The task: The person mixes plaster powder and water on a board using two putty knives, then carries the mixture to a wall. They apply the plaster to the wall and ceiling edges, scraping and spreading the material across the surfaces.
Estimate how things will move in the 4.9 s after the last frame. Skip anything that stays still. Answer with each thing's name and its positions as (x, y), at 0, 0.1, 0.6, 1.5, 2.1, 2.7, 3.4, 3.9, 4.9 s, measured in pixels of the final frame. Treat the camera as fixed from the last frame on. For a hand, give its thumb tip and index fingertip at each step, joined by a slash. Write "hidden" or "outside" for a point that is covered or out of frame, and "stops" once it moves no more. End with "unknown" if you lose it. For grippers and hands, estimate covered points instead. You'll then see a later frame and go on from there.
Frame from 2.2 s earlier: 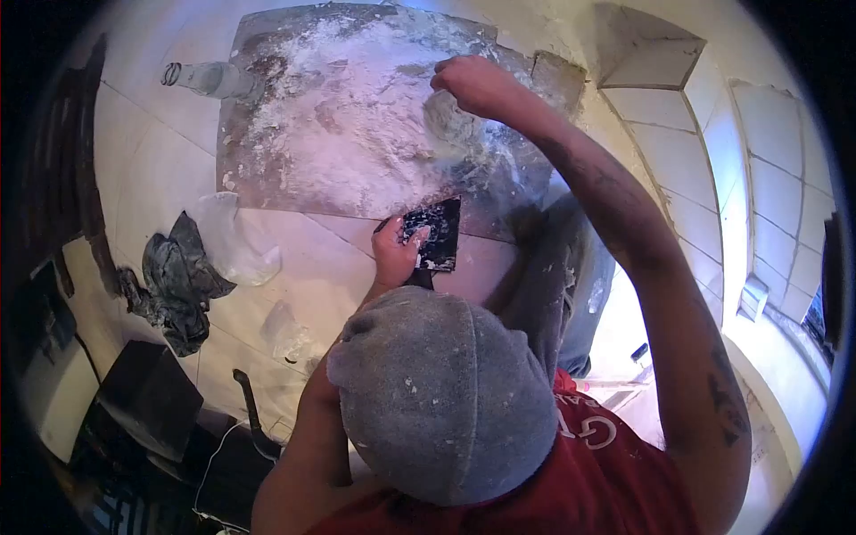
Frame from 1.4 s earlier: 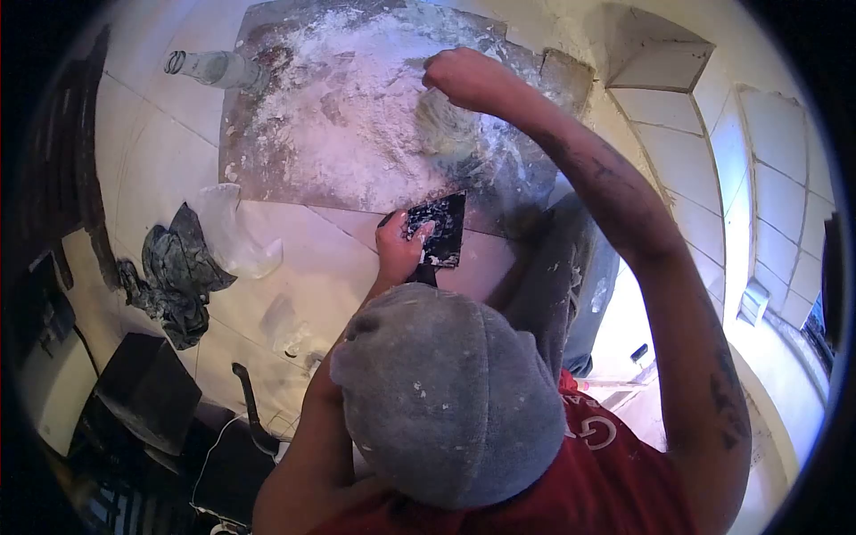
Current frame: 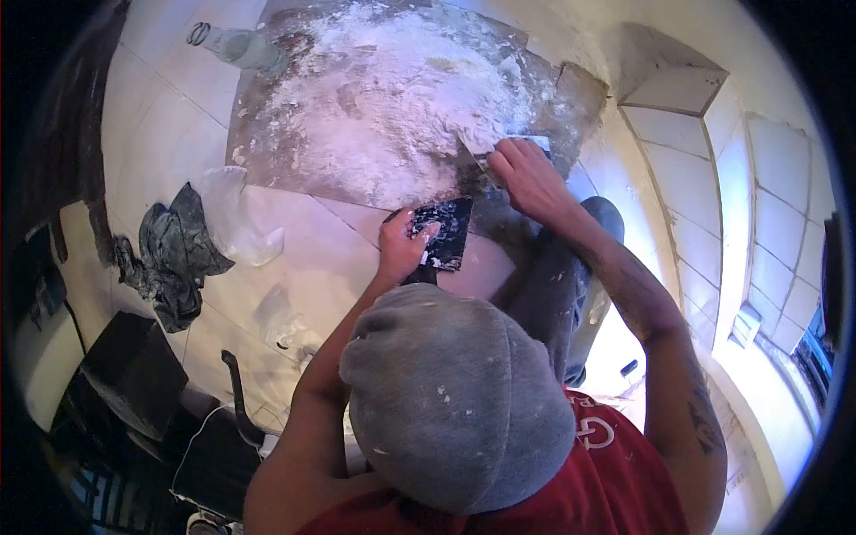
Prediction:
flat metal putty knife: (443, 233) (443, 233) (443, 234) (444, 233) (443, 233) (442, 233) (443, 232) (426, 191) (435, 108)
flat metal putty knife: (492, 156) (494, 168) (483, 147) (482, 91) (478, 106) (472, 97) (466, 123) (499, 103) (479, 148)
left hand: (434, 225)/(429, 219) (436, 226)/(429, 221) (436, 226)/(428, 222) (432, 226)/(424, 224) (433, 226)/(424, 225) (432, 227)/(424, 225) (433, 225)/(426, 223) (414, 183)/(405, 186) (422, 95)/(412, 94)
right hand: (499, 175)/(495, 164) (499, 186)/(496, 176) (479, 159)/(476, 153) (507, 100)/(490, 91) (491, 101)/(490, 98) (493, 92)/(484, 87) (483, 113)/(471, 110) (518, 110)/(513, 96) (522, 172)/(515, 158)

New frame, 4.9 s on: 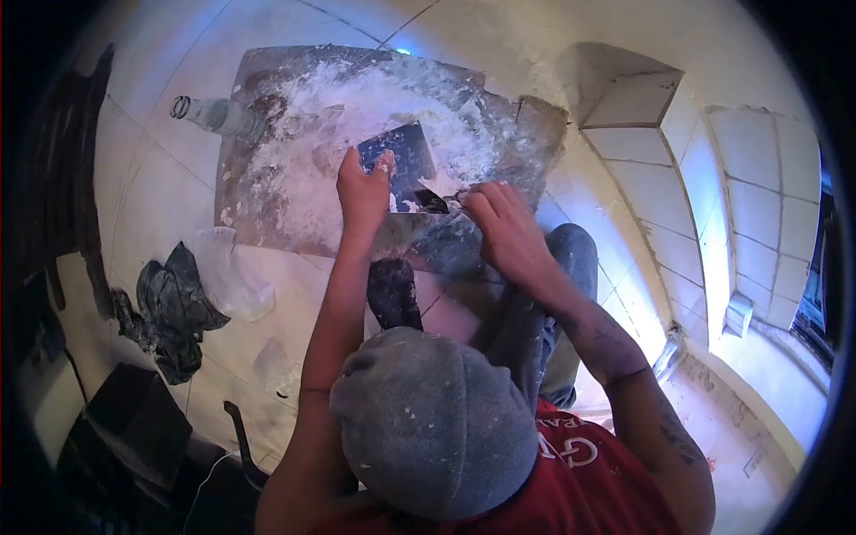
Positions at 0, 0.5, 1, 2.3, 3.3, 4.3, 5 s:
flat metal putty knife: (400, 165) (463, 150) (410, 174) (366, 168) (432, 269) stops
flat metal putty knife: (441, 201) (476, 157) (513, 175) (439, 207) (440, 150) (458, 171) (459, 186)
left hand: (387, 154)/(378, 153) (439, 170)/(438, 154) (411, 199)/(415, 193) (360, 165)/(348, 159) (430, 265)/(419, 257) stops
right hand: (483, 218)/(474, 206) (466, 196)/(466, 189) (532, 193)/(519, 169) (474, 234)/(457, 211) (460, 146)/(448, 145) (488, 180)/(479, 170) (451, 207)/(448, 202)

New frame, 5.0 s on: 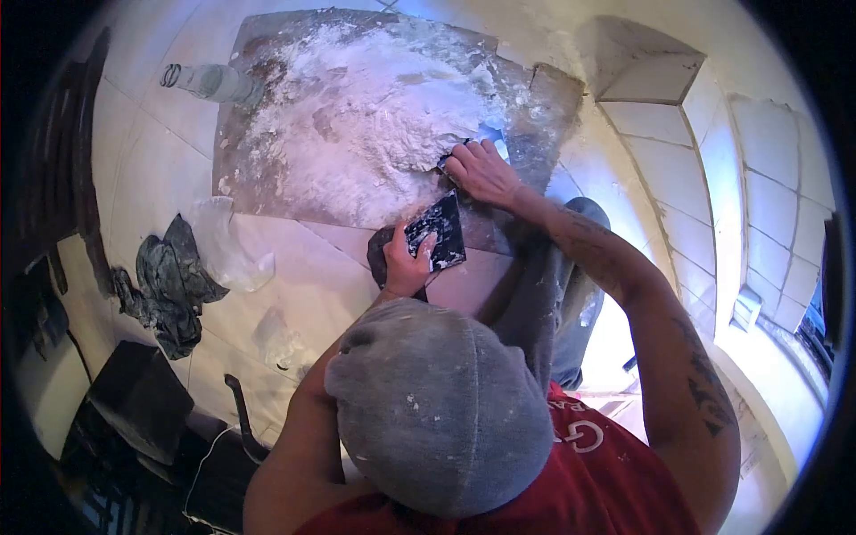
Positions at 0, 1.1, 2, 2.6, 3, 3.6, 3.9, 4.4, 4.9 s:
flat metal putty knife: (437, 233) (436, 234) (437, 234) (437, 234) (437, 236) (438, 236) (437, 235) (436, 226) (464, 137)
flat metal putty knife: (468, 151) (457, 81) (447, 116) (455, 130) (461, 107) (457, 132) (451, 121) (461, 134) (486, 141)
left hand: (434, 235)/(422, 221) (432, 234)/(417, 223) (431, 237)/(415, 223) (434, 234)/(419, 223) (432, 234)/(417, 223) (435, 234)/(421, 222) (434, 233)/(420, 222) (430, 221)/(414, 215) (458, 144)/(444, 124)
right hand: (460, 173)/(456, 167) (457, 67)/(443, 54) (474, 120)/(455, 109) (473, 124)/(460, 118) (487, 107)/(472, 102) (476, 124)/(464, 121) (464, 119)/(464, 121) (467, 137)/(467, 137) (488, 122)/(487, 122)

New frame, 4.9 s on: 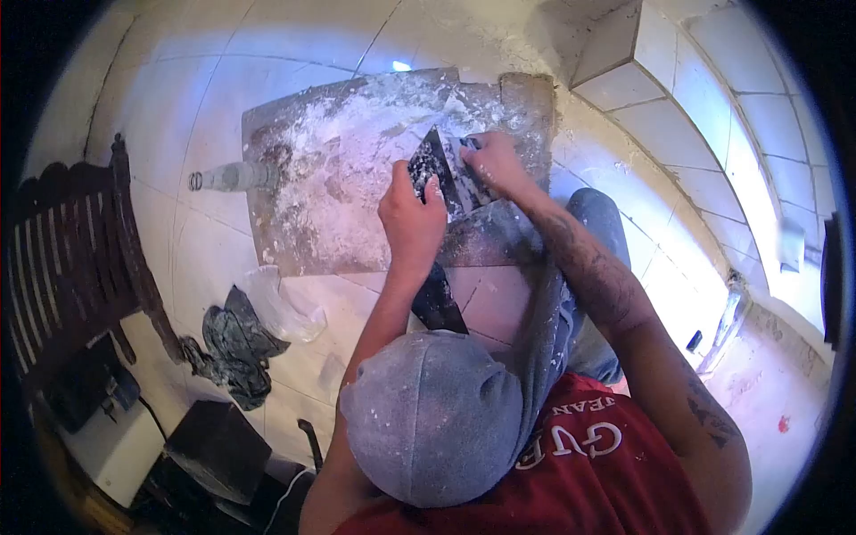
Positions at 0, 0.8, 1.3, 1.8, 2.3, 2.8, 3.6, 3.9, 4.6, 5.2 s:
flat metal putty knife: (433, 174) (379, 213) (443, 264) (398, 155) (399, 218) (433, 251) (431, 248) (404, 230) (442, 257) (444, 255)
flat metal putty knife: (468, 167) (490, 177) (493, 174) (442, 181) (505, 162) (473, 157) (427, 156) (429, 154) (419, 172) (420, 168)
left hand: (430, 181)/(413, 168) (372, 211)/(360, 211) (434, 267)/(425, 265) (401, 163)/(387, 157) (389, 217)/(381, 218) (426, 257)/(420, 258) (420, 249)/(410, 247) (394, 235)/(388, 235) (439, 258)/(428, 257) (441, 260)/(429, 258)
right hand: (462, 150)/(465, 150) (495, 210)/(488, 203) (506, 184)/(499, 169) (456, 193)/(449, 167) (530, 168)/(521, 158) (475, 166)/(488, 142) (443, 163)/(432, 148) (454, 154)/(434, 146) (434, 170)/(429, 167) (439, 162)/(425, 164)

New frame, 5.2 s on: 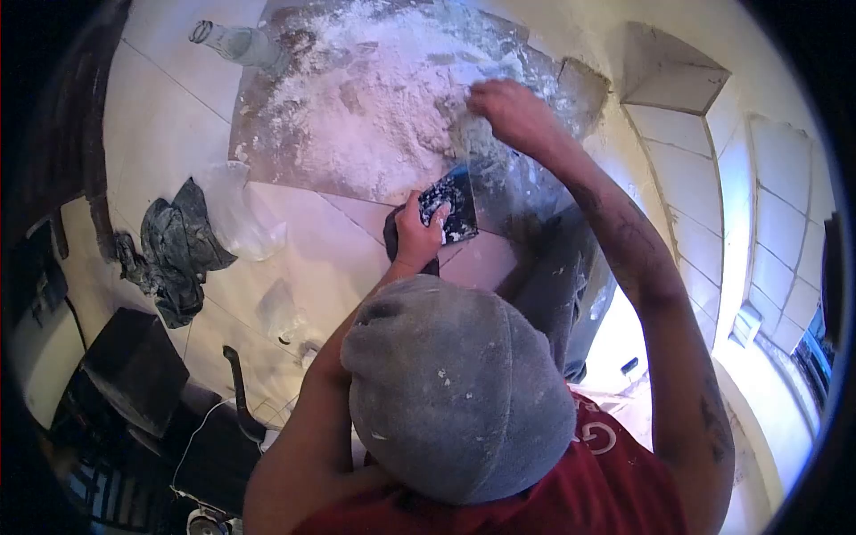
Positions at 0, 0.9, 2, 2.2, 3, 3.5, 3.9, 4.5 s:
flat metal putty knife: (449, 206) (449, 206) (434, 185) (435, 128) (433, 87) (472, 81) (394, 110) (433, 200)
flat metal putty knife: (467, 107) (459, 100) (485, 108) (511, 120) (529, 105) (511, 93) (512, 174) (481, 115)
left hand: (446, 209)/(432, 203) (446, 206)/(433, 202) (426, 186)/(415, 186) (435, 136)/(417, 130) (429, 83)/(417, 75) (460, 81)/(451, 75) (382, 103)/(376, 104) (420, 200)/(420, 195)
right hand: (490, 110)/(473, 105) (476, 101)/(468, 99) (503, 105)/(490, 98) (508, 109)/(500, 93) (550, 122)/(542, 108) (525, 120)/(528, 117) (521, 210)/(512, 204) (483, 130)/(478, 125)

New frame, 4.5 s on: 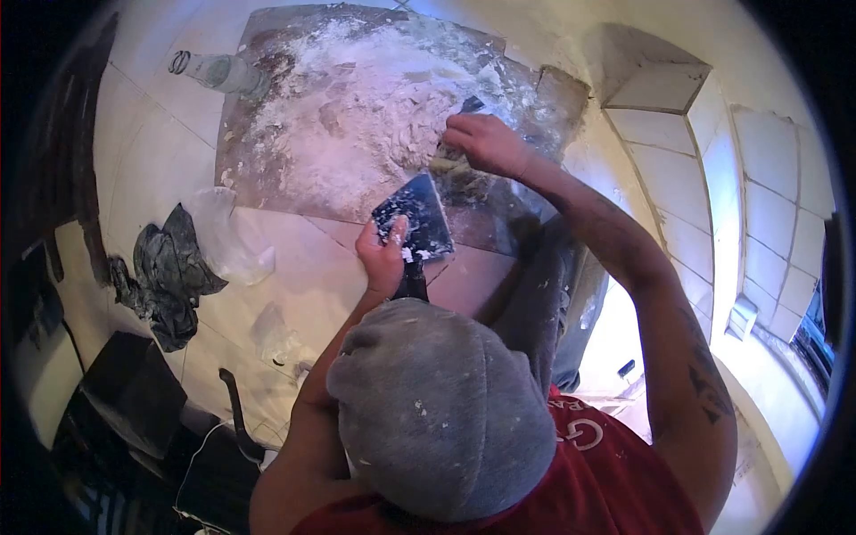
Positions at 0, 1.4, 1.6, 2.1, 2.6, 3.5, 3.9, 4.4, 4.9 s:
flat metal putty knife: (415, 219) (438, 233) (438, 234) (437, 235) (437, 235) (425, 140) (435, 109) (428, 113) (441, 108)
flat metal putty knife: (457, 131) (451, 131) (451, 124) (456, 132) (450, 104) (486, 121) (468, 126) (507, 145) (499, 135)
left hand: (401, 220)/(401, 215) (430, 232)/(425, 225) (432, 234)/(427, 227) (431, 231)/(425, 226) (434, 234)/(428, 228) (426, 145)/(408, 131) (442, 126)/(425, 108) (425, 119)/(410, 113) (436, 99)/(424, 94)
right hand: (461, 147)/(455, 142) (468, 138)/(460, 133) (456, 130)/(453, 125) (471, 129)/(471, 127) (461, 100)/(459, 97) (501, 116)/(501, 103) (479, 131)/(485, 119) (522, 157)/(522, 149) (503, 159)/(498, 152)

